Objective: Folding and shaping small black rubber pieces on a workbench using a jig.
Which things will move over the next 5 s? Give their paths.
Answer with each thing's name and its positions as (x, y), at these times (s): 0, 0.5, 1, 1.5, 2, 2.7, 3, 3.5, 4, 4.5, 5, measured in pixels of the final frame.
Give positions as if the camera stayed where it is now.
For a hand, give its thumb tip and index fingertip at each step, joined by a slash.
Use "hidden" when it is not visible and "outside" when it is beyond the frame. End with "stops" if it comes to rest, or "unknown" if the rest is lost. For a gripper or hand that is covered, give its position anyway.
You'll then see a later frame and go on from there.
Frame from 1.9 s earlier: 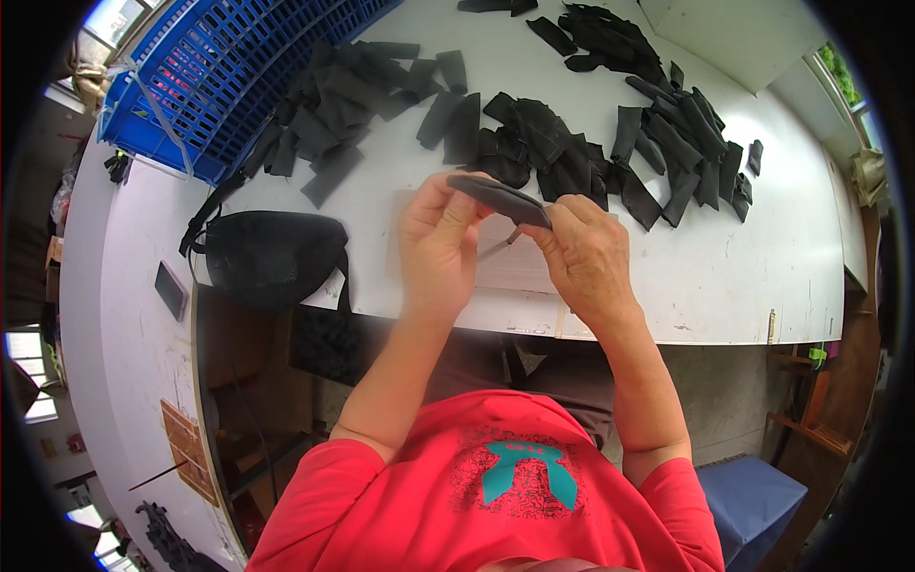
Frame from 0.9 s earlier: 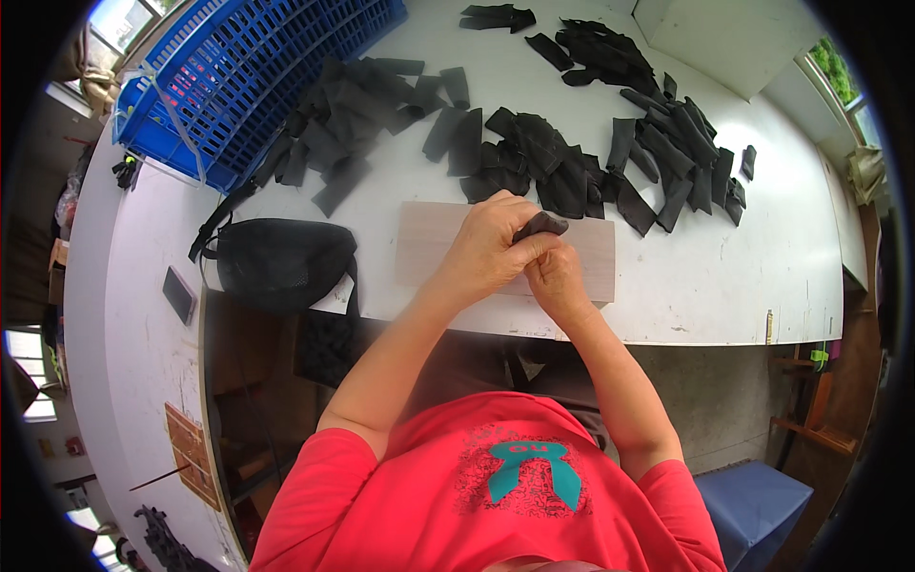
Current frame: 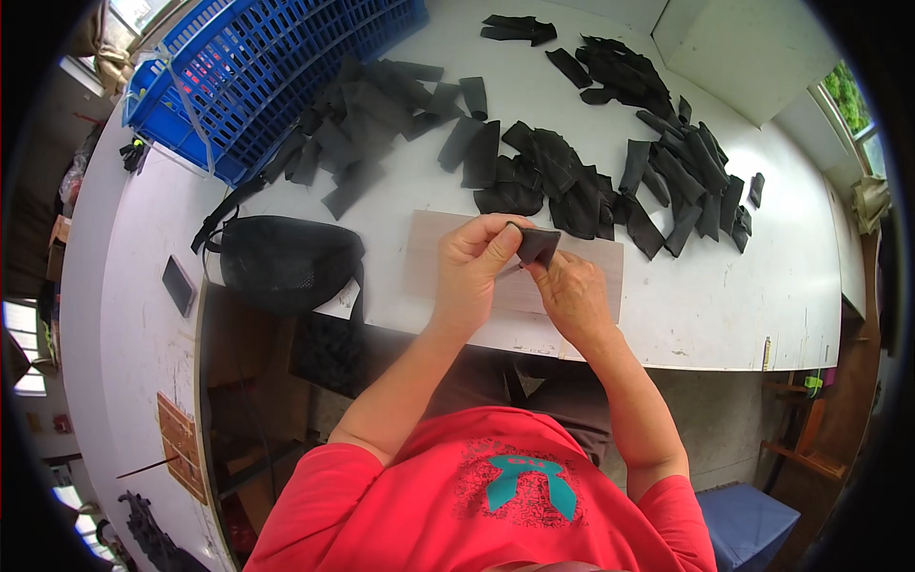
black rubber sleeve: (536, 245) (698, 160) stops
black rubber sleeve: (480, 153) (480, 153) (463, 155) (525, 326) (545, 350) (519, 326) (524, 326) (538, 365) (536, 333) (567, 235) (541, 216)
left hand: (514, 230)/(527, 226) (466, 134)/(438, 127) (451, 166)/(452, 166) (493, 332)/(495, 332) (536, 340)/(530, 351) (511, 333)/(509, 328) (512, 347)/(510, 317) (526, 372)/(544, 332) (533, 324)/(537, 308) (547, 210)/(570, 194) (518, 207)/(523, 197)
right hand: (526, 265)/(546, 272) (687, 176)/(665, 186) (555, 320)/(546, 325) (519, 325)/(525, 335) (541, 344)/(550, 343) (528, 340)/(533, 330) (527, 338)/(523, 331) (555, 339)/(542, 342) (559, 323)/(559, 333) (597, 202)/(590, 226) (562, 211)/(559, 233)

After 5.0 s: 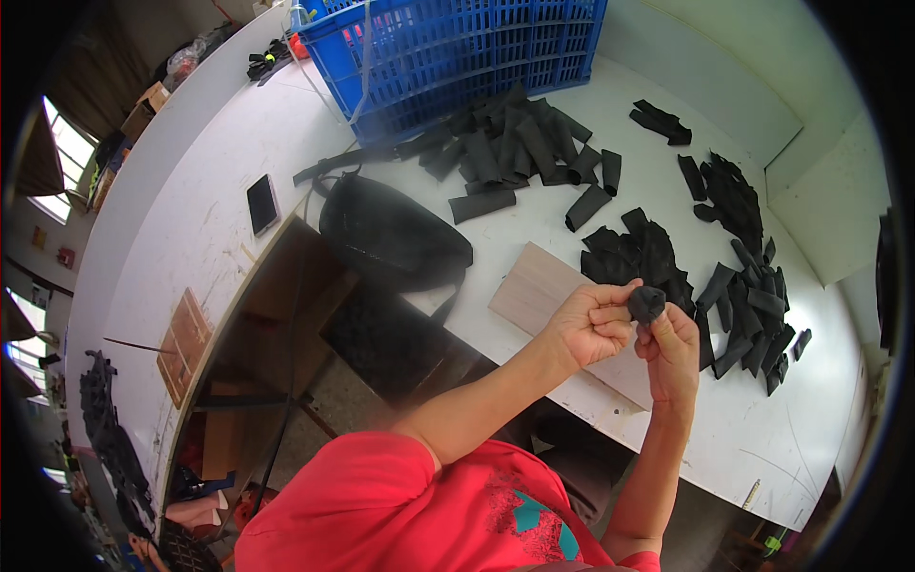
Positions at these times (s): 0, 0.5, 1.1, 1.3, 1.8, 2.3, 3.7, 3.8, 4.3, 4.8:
black rubber sleeve: (646, 303) (615, 290) (615, 307) (593, 293) (613, 323) (609, 318) (585, 315) (588, 316) (630, 275) (764, 293)
black rubber sleeve: hidden hidden hidden hidden (653, 227) (653, 227) (653, 227) (653, 227) (653, 227) (645, 199)
left hand: (625, 287)/(631, 280) (604, 282)/(619, 276) (625, 310)/(632, 306) (599, 302)/(602, 296) (629, 339)/(632, 328) (629, 328)/(633, 318) (597, 299)/(603, 291) (609, 304)/(614, 294) (611, 227)/(618, 235) (623, 197)/(619, 189)
right hand: (659, 306)/(647, 322) (641, 297)/(631, 314) (647, 309)/(641, 316) (615, 323)/(635, 331) (598, 330)/(602, 334) (595, 331)/(598, 331) (586, 331)/(598, 341) (588, 331)/(599, 341) (622, 322)/(632, 330) (682, 390)/(661, 392)

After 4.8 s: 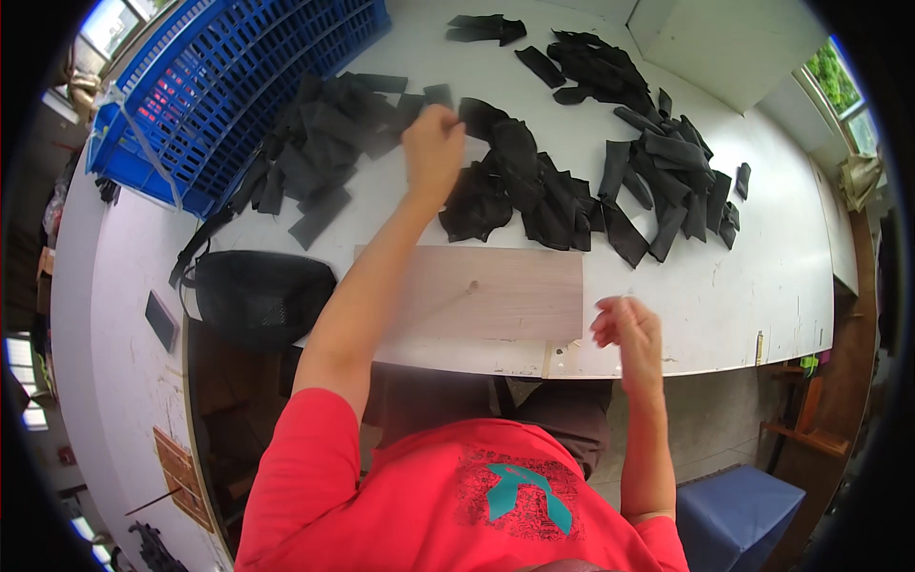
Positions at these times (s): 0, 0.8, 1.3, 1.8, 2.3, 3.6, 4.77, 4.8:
black rubber sleeve: (482, 117) (529, 345) (543, 344) (523, 341) (519, 333) (483, 370) (458, 264) (445, 258)
left hand: (459, 126)/(451, 121) (477, 370)/(476, 343) (518, 367)/(520, 359) (488, 352)/(491, 346) (493, 350)/(489, 328) (483, 375)/(472, 327) (453, 281)/(455, 262) (439, 282)/(441, 266)
right hand: (621, 299)/(599, 308) (539, 351)/(522, 353) (559, 341)/(539, 351) (513, 368)/(522, 355) (510, 361)/(509, 369) (503, 355)/(507, 361) (485, 280)/(508, 275) (480, 282)/(507, 275)

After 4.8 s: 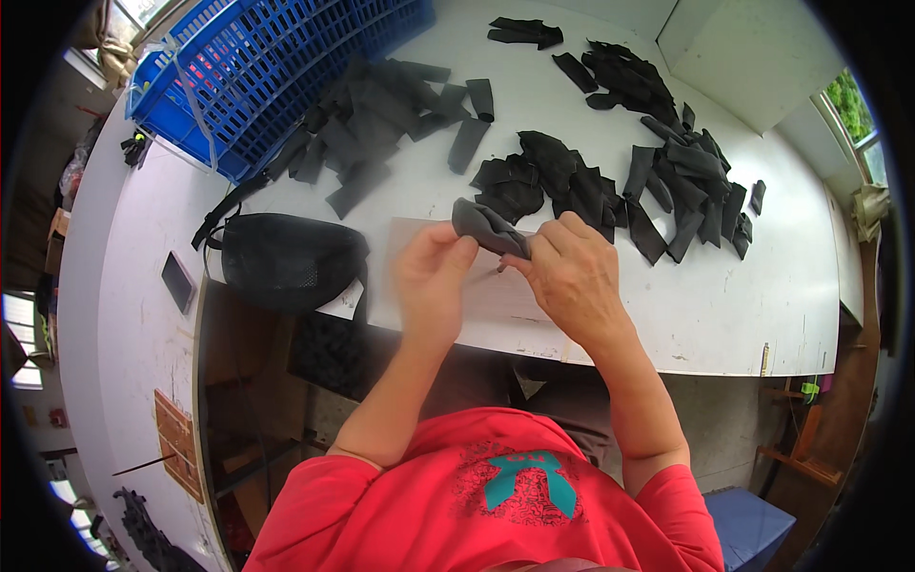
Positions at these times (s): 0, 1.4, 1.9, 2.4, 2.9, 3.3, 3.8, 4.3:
black rubber sleeve: (490, 229) (508, 252) (743, 149) hidden hidden hidden hidden hidden
black rubber sleeve: hidden (503, 173) (503, 173) (438, 181) (446, 272) (466, 270) (524, 333) (558, 350)
black rubber sleeve: hidden hidden hidden (465, 184) (482, 238) (457, 220) stops
left hand: (482, 250)/(485, 236) (480, 237)/(491, 229) (484, 165)/(472, 158) (415, 181)/(412, 185) (439, 265)/(431, 254) (449, 234)/(463, 239) (514, 351)/(510, 329) (517, 338)/(531, 324)
right hand: (515, 260)/(541, 256) (499, 273)/(520, 277) (677, 186)/(631, 199) (531, 315)/(508, 339) (464, 259)/(462, 272) (474, 269)/(472, 278) (543, 343)/(551, 345) (565, 333)/(561, 336)

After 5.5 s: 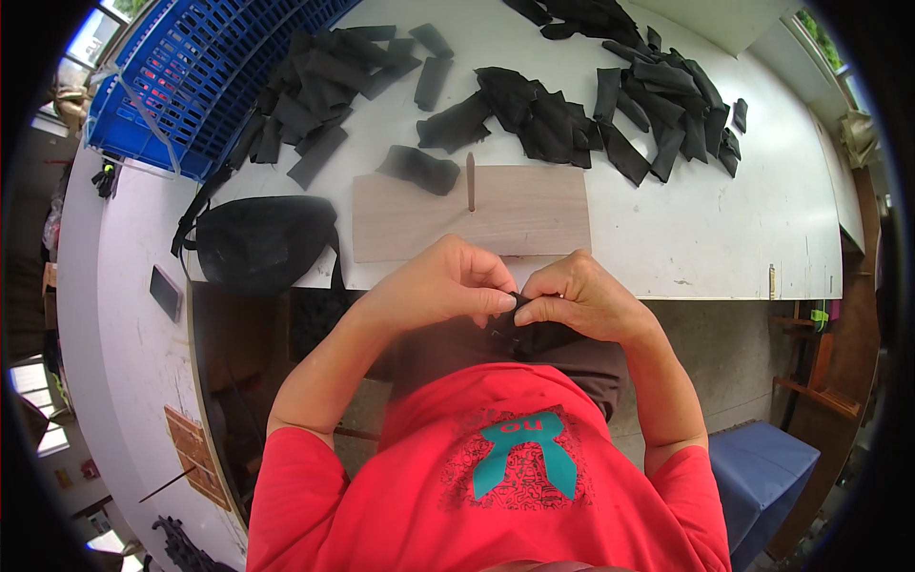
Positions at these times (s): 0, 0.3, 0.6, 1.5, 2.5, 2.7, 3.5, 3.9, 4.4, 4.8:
black rubber sleeve: (512, 315) (513, 259) (500, 250) (514, 260) (476, 188) (502, 185) (484, 191) (483, 193) (467, 182) (496, 184)
left hand: (511, 308)/(511, 305) (499, 271)/(498, 271) (509, 263)/(506, 268) (499, 268)/(500, 239) (443, 184)/(466, 169) (467, 173)/(482, 154) (455, 188)/(460, 172) (470, 193)/(461, 165) (455, 186)/(462, 172) (513, 197)/(505, 186)
right hand: (522, 319)/(533, 310) (532, 262)/(552, 239) (512, 280)/(520, 264) (528, 244)/(524, 257) (490, 164)/(495, 192) (490, 155)/(497, 180) (484, 183)/(491, 201) (484, 182)/(485, 199) (470, 208)/(493, 198) (478, 215)/(482, 210)

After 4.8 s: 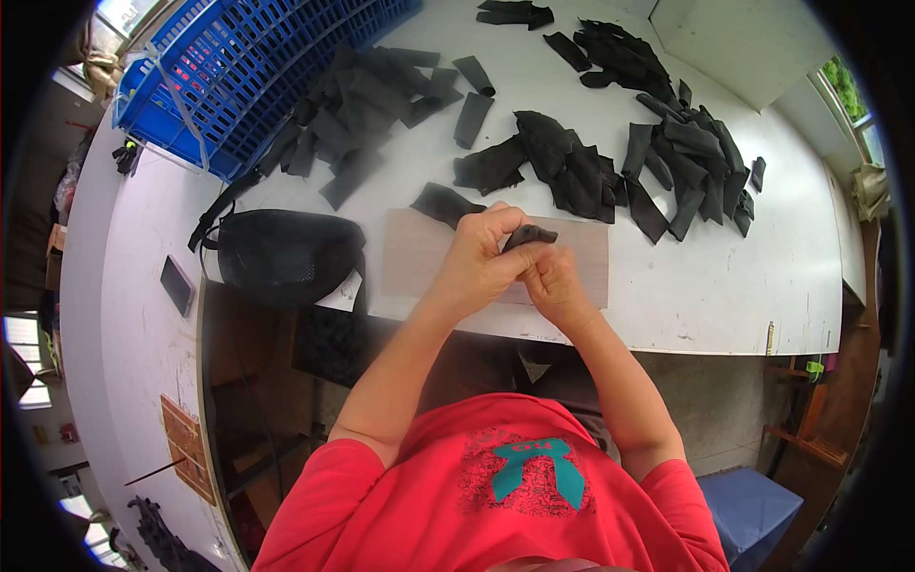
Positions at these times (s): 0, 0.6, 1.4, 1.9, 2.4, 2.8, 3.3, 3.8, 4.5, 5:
black rubber sleeve: (529, 237) (527, 235) (489, 235) (695, 61) hidden hidden hidden hidden hidden hidden
black rubber sleeve: (489, 166) (489, 166) (489, 166) (489, 166) (494, 167) (499, 173) (488, 145) (537, 354) (584, 391) (592, 381)
left hand: (545, 255)/(538, 242) (545, 260)/(538, 254) (456, 221)/(475, 219) (482, 158)/(475, 151) (481, 177)/(471, 179) (503, 199)/(497, 199) (478, 157)/(472, 157) (524, 333)/(514, 310) (551, 338)/(544, 309) (552, 345)/(556, 336)
right hand: (506, 263)/(511, 258) (509, 251)/(513, 259) (492, 254)/(513, 258) (670, 96)/(635, 106) (495, 236)/(506, 205) (535, 225)/(550, 198) (588, 246)/(595, 233) (545, 311)/(535, 303) (594, 335)/(579, 315) (588, 336)/(569, 329)

